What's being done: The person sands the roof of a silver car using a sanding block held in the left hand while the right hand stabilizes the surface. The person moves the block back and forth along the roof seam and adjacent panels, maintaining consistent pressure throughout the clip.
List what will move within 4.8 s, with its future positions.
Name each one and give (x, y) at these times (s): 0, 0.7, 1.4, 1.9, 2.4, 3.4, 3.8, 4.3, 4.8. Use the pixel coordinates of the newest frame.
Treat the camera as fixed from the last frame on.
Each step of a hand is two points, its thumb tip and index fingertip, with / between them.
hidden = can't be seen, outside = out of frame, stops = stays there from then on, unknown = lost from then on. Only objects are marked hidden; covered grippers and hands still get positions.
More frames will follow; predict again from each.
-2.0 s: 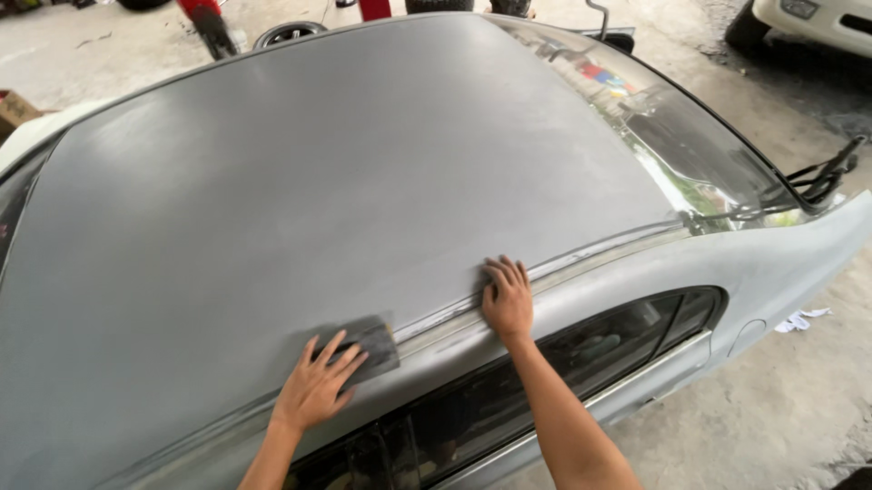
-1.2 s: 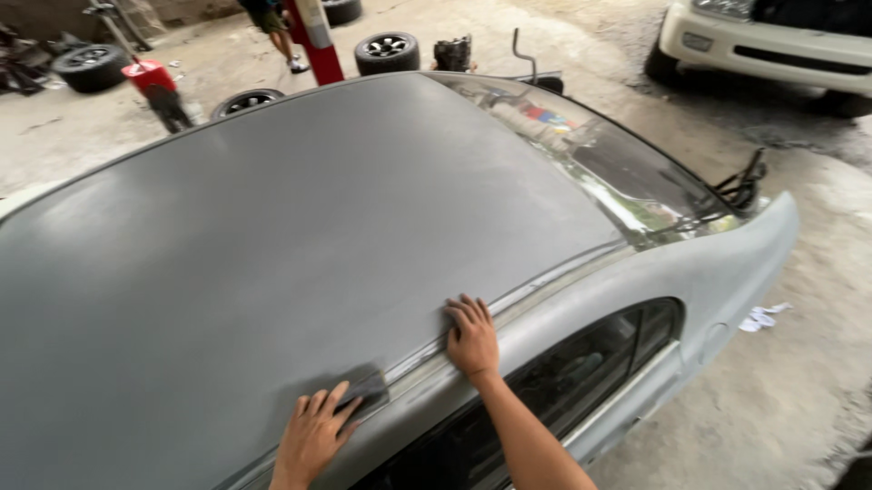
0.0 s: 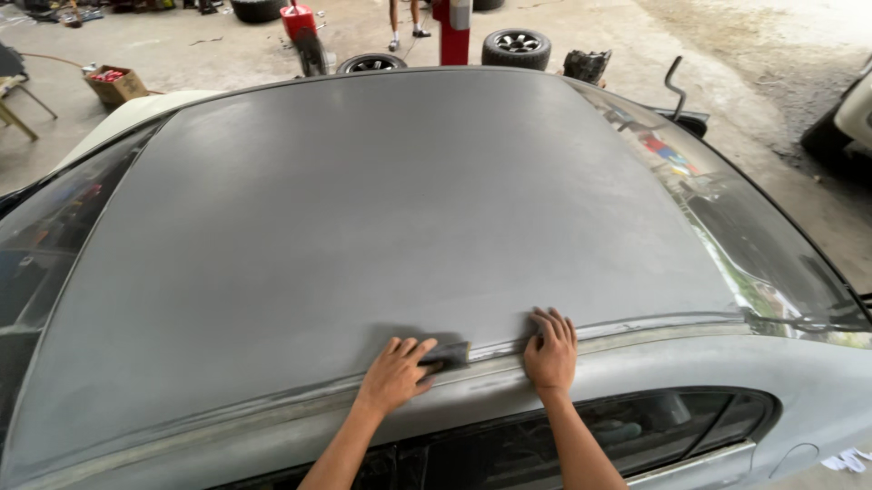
dark gray sanding block: (433, 357) (414, 363) (417, 354) (410, 362) (410, 362) (410, 362) (413, 361) (427, 360) (411, 353)
left hand: (422, 381)/(422, 370) (418, 384)/(423, 367) (415, 384)/(420, 363) (414, 325)/(427, 287) outside (418, 387)/(442, 334) (403, 396)/(423, 354) (417, 378)/(426, 360) (417, 373)/(427, 358)
right hand: (540, 333)/(534, 315) (545, 336)/(538, 318) (542, 329)/(537, 312) (539, 326)/(532, 309) (544, 308)/(538, 291) (538, 324)/(532, 304) (540, 328)/(535, 310) (537, 331)/(531, 312) (533, 331)/(528, 312)

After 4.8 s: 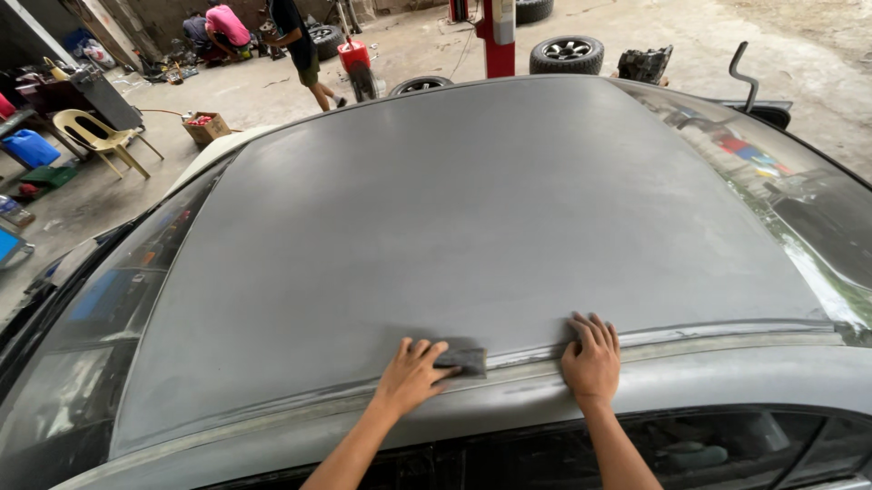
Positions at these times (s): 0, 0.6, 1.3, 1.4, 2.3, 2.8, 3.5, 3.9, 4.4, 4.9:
dark gray sanding block: (452, 362) (463, 357) (465, 342) (463, 344) (440, 359) (444, 354) (414, 357) (430, 360) (457, 363) (457, 363)
left hand: (458, 383)/(469, 368) (456, 387)/(462, 370) (472, 375)/(472, 365) (473, 375)/(475, 360) (443, 385)/(449, 367) (447, 380)/(428, 376) (423, 379)/(437, 363) (434, 383)/(445, 363) (459, 382)/(472, 360) (457, 386)/(461, 362)
right hand: (579, 340)/(573, 321) (575, 329)/(570, 309) (420, 261)/(370, 230) (413, 379)/(345, 360) (569, 312)/(586, 278) (596, 322)/(596, 284) (568, 302)/(581, 272) (585, 335)/(583, 306) (595, 343)/(587, 313) (597, 344)/(589, 314)

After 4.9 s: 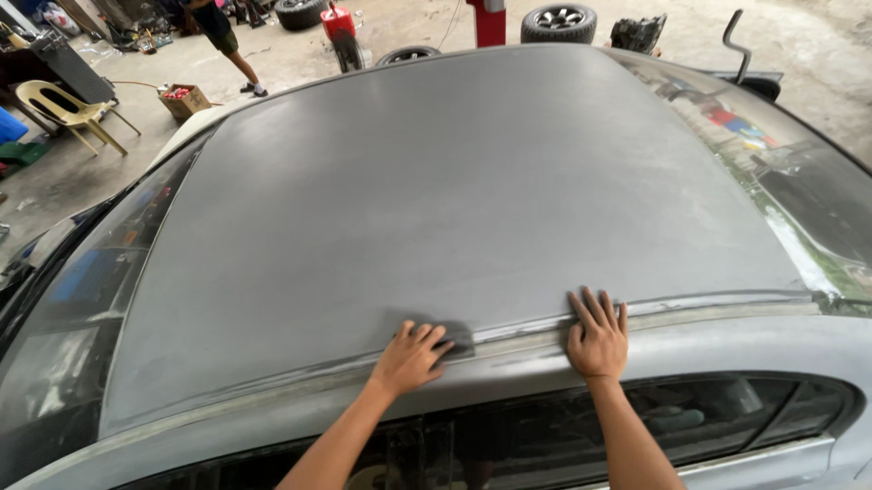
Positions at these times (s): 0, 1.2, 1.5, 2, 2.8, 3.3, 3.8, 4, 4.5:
dark gray sanding block: (441, 343) (443, 334) (467, 335) (455, 337) (457, 336) (432, 343) (416, 344) (450, 340) (451, 336)
left hand: (441, 366)/(446, 343) (456, 357)/(454, 350) (460, 361)/(465, 349) (452, 360)/(458, 349) (446, 363)/(453, 347) (436, 366)/(443, 350) (422, 367)/(434, 351) (440, 363)/(446, 351) (441, 364)/(448, 349)

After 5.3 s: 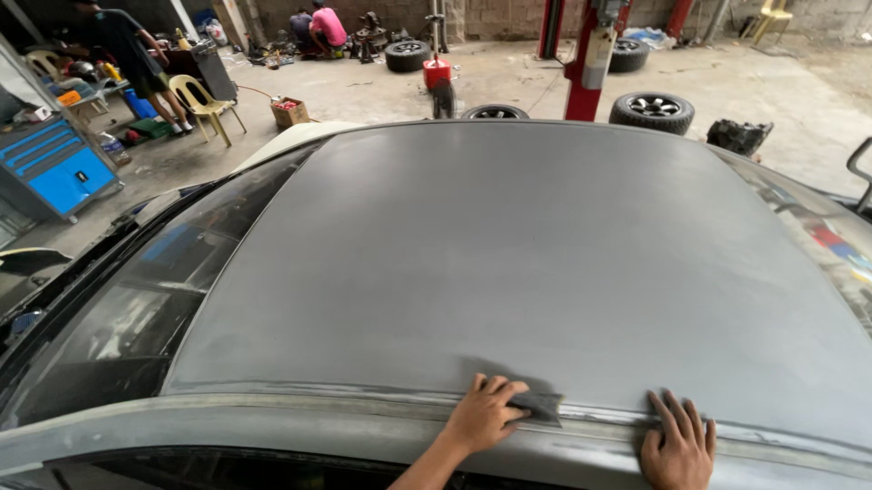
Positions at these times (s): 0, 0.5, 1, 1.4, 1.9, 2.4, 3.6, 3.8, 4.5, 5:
dark gray sanding block: (527, 407) (511, 409) (492, 397) (513, 398) (489, 396) (476, 398) (519, 400) (505, 397) (523, 398) (511, 399)
left hand: (506, 425)/(514, 412) (489, 428)/(498, 414) (478, 421)/(487, 408) (497, 419)/(500, 412) (482, 419)/(493, 409) (480, 421)/(489, 408) (505, 427)/(516, 409) (500, 424)/(514, 408) (512, 424)/(526, 409) (510, 424)/(521, 409)

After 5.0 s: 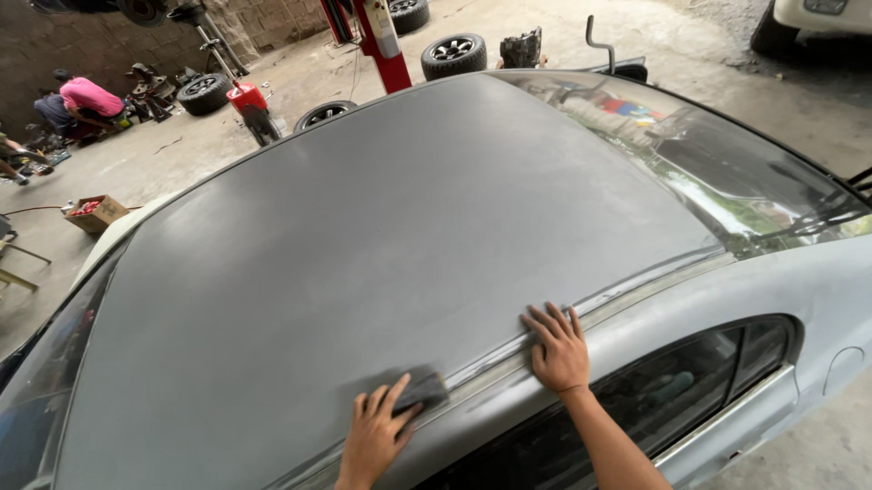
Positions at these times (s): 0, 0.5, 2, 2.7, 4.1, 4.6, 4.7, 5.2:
dark gray sanding block: (414, 396) (417, 391) (390, 400) (346, 426) (466, 371) (472, 382) (460, 396) (478, 380)
left hand: (424, 420)/(427, 399) (423, 419)/(429, 396) (399, 430)/(394, 411) (351, 453)/(358, 427) (462, 403)/(465, 376) (467, 408)/(471, 377) (457, 415)/(462, 383) (468, 401)/(466, 384)
right hand: (540, 342)/(524, 314) (539, 340)/(524, 312) (533, 336)/(520, 314) (532, 335)/(516, 312) (538, 324)/(535, 301) (549, 326)/(546, 302) (548, 329)/(545, 306) (551, 331)/(562, 307)

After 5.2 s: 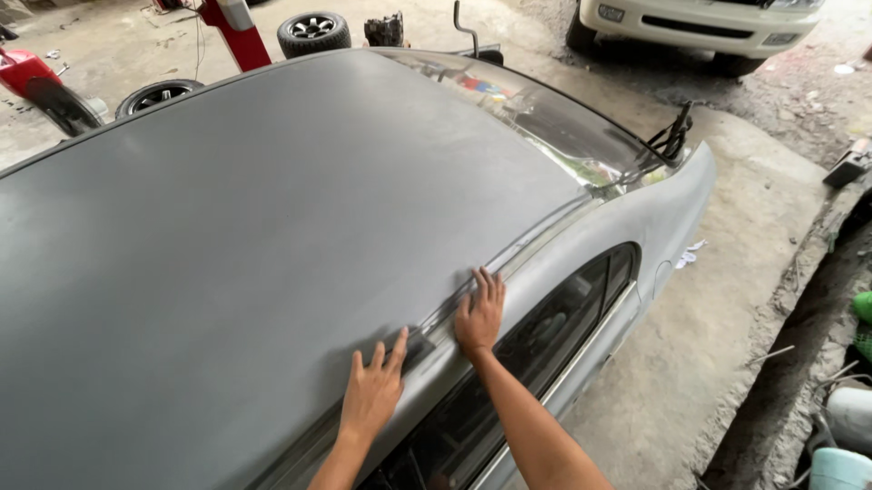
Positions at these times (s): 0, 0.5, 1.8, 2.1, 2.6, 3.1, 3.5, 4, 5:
dark gray sanding block: (405, 357) (414, 338) (447, 325) (430, 334) (410, 339) (401, 353) (400, 358) (380, 370) (394, 363)
left hand: (398, 379)/(392, 364) (413, 357)/(413, 329) (430, 346)/(425, 349) (430, 351)/(422, 348) (412, 365)/(417, 340) (412, 367)/(409, 342) (409, 370)/(406, 344) (382, 393)/(382, 363) (393, 392)/(386, 384)
right hand: (467, 294)/(474, 270) (505, 251)/(515, 233) (505, 265)/(502, 252) (505, 266)/(501, 253) (502, 263)/(499, 248) (503, 256)/(498, 245) (503, 258)/(498, 246) (501, 256)/(496, 244) (446, 310)/(442, 286)

